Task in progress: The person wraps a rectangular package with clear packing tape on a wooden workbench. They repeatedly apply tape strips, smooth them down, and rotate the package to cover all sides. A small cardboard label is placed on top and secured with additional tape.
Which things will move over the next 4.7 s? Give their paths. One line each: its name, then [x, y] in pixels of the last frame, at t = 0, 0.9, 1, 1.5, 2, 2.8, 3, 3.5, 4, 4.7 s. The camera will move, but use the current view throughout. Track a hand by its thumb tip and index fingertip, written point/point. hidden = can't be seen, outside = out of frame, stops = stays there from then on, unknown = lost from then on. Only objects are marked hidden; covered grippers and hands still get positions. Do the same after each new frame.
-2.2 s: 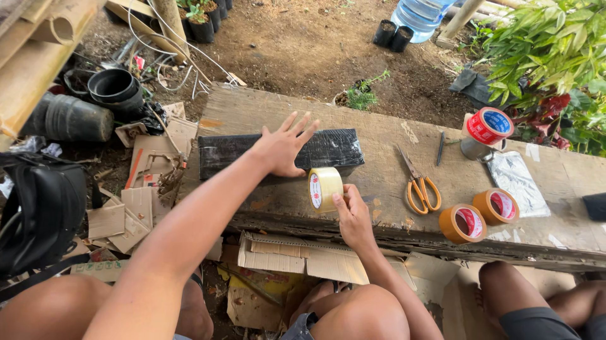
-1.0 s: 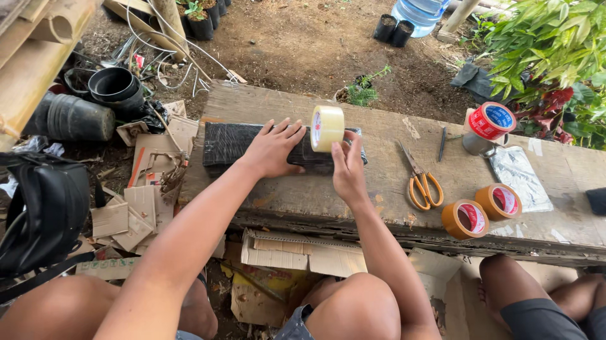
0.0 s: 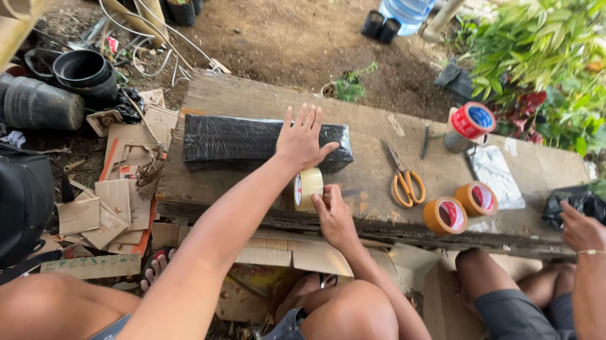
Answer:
black plastic-wrapped rectangular package: [267, 144] [255, 142] stops
clear packing tape roll: [309, 189] [299, 199] [300, 196] [303, 192] [303, 192] [303, 196] stops
small dark cutter blade: [352, 192] hidden hidden hidden hidden hidden hidden hidden [336, 173] [344, 181]
left hand: [337, 144]/[319, 109] [308, 199]/[300, 172] [309, 200]/[300, 168] [313, 199]/[299, 168] [313, 198]/[298, 168] [313, 198]/[294, 168] [315, 198]/[297, 167] [312, 200]/[296, 169] [313, 202]/[296, 172] [315, 205]/[301, 173]
right hand: [315, 197]/[321, 194] [326, 227]/[336, 197] [339, 223]/[336, 204] [347, 219]/[342, 204] [354, 215]/[345, 205] [338, 197]/[338, 208] [329, 263]/[326, 260] [299, 267]/[299, 246] [346, 178]/[337, 167] [350, 182]/[352, 183]

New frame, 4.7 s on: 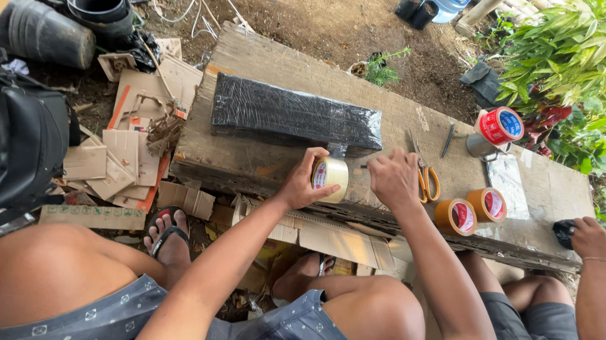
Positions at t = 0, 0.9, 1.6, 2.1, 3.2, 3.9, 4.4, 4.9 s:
black plastic-wrapped rectangular package: [295, 116] [300, 124] [313, 127] [304, 126] [297, 131] [295, 136] [297, 170] [299, 145]
clear packing tape roll: [329, 179] [323, 191] [304, 94] [256, 119] [214, 106] [229, 116] [228, 146] [245, 130]
small dark cutter blade: [364, 166] hidden [381, 187] stops
left hand: [338, 188]/[327, 153] [336, 190]/[335, 172] [320, 90]/[318, 24] [259, 105]/[252, 58] [206, 67]/[213, 49] [227, 89]/[218, 64] [234, 113]/[227, 97] [247, 110]/[238, 75]
right hand: [372, 169]/[373, 170] [327, 150]/[327, 113] [340, 138]/[346, 101] [361, 119]/[401, 118] [364, 138]/[380, 127] [362, 138]/[368, 127] [372, 158]/[382, 159] [374, 144]/[385, 140]

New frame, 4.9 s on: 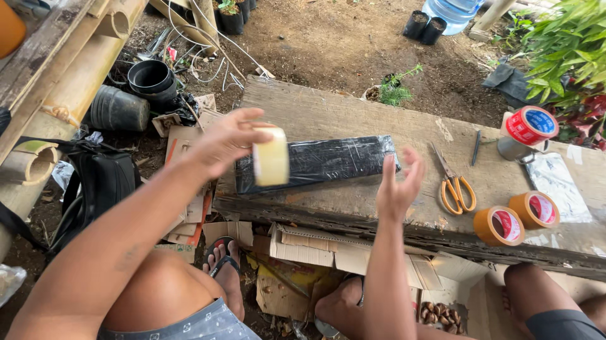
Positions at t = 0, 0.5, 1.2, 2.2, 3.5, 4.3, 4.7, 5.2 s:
black plastic-wrapped rectangular package: [317, 163] [317, 163] [317, 163] [318, 158] [320, 159] [318, 147] [310, 136] [311, 139]
clear packing tape roll: [270, 156] [316, 195] [311, 187] [315, 195] [312, 205] [312, 139] [305, 134] [309, 177]
left hand: [269, 138]/[263, 113] [305, 156]/[308, 151] [307, 161]/[309, 160] [307, 134]/[297, 137] [284, 191]/[312, 143] [291, 154]/[288, 108] [282, 165]/[276, 113] [285, 161]/[277, 115]
right hand: [389, 157]/[402, 152] [306, 207]/[322, 206] [299, 214]/[310, 203] [323, 190]/[315, 198] [320, 204]/[315, 211] [328, 141]/[311, 145] [324, 135]/[314, 142] [322, 172]/[315, 180]

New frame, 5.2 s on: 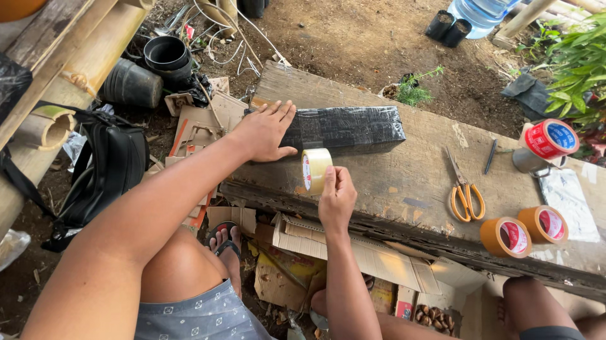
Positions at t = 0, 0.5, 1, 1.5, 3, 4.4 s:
black plastic-wrapped rectangular package: [324, 131] [328, 145] [338, 144] [333, 130] [337, 149] [336, 127]
clear packing tape roll: [318, 170] [325, 174] [332, 137] [331, 117] [330, 183] [332, 148]
left hand: [295, 152]/[291, 104] [293, 162]/[298, 102] [309, 152]/[309, 110] [299, 152]/[301, 104] [296, 172]/[299, 123] [307, 142]/[306, 103]
right hand: [332, 166]/[323, 173] [333, 175]/[324, 177] [342, 128]/[329, 131] [345, 125]/[334, 135] [417, 146]/[421, 149] [348, 142]/[334, 153]

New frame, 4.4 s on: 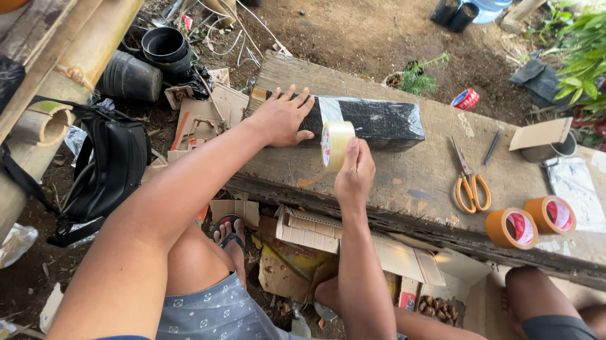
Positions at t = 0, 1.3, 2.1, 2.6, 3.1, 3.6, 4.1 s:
clear packing tape roll: [338, 145] [334, 176] [329, 171] [326, 172] [327, 173] [325, 171] [312, 227]
small dark cutter blade: [419, 195] [419, 195] [392, 177] [373, 165] [359, 144] [344, 122] [340, 126]
left hand: [311, 137]/[311, 96] [337, 166]/[331, 145] [330, 190]/[330, 153] [329, 188]/[331, 155] [330, 188]/[325, 154] [331, 186]/[332, 152] [321, 231]/[327, 208]
right hand: [356, 139]/[341, 150] [358, 170]/[340, 177] [409, 225]/[413, 208] [381, 162]/[373, 162] [349, 153]/[344, 144] [328, 142]/[354, 125] [325, 145]/[347, 126]

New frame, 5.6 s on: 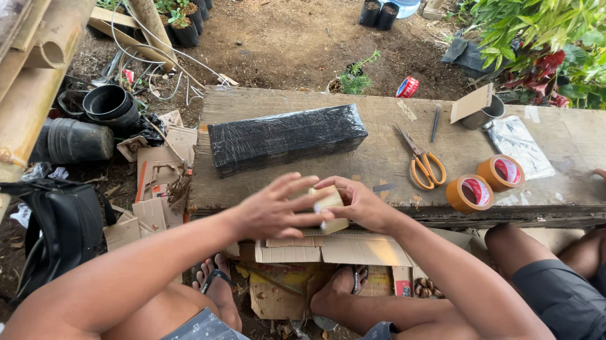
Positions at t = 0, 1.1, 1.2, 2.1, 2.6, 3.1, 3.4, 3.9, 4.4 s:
black plastic-wrapped rectangular package: [286, 139] [293, 202] [292, 194] [264, 232] [260, 195] [265, 202] [263, 198] [252, 193] [229, 173]
clear packing tape roll: [329, 209] [398, 202] [398, 202] [398, 202] [398, 202] [398, 202] [398, 202] [398, 202] [391, 181]
left hand: [305, 244]/[335, 209] [264, 200]/[298, 229] [248, 189]/[290, 210] [254, 260]/[266, 166] [259, 232]/[249, 146] [254, 229]/[246, 147] [249, 223]/[238, 138] [245, 223]/[241, 144] [235, 201]/[231, 133]
right hand: [323, 213]/[316, 189] [337, 223]/[310, 220] [330, 221]/[309, 213] [333, 245]/[323, 165] [347, 170]/[348, 157] [355, 164]/[358, 169] [362, 170]/[357, 160] [338, 187]/[346, 154] [406, 180]/[431, 196]

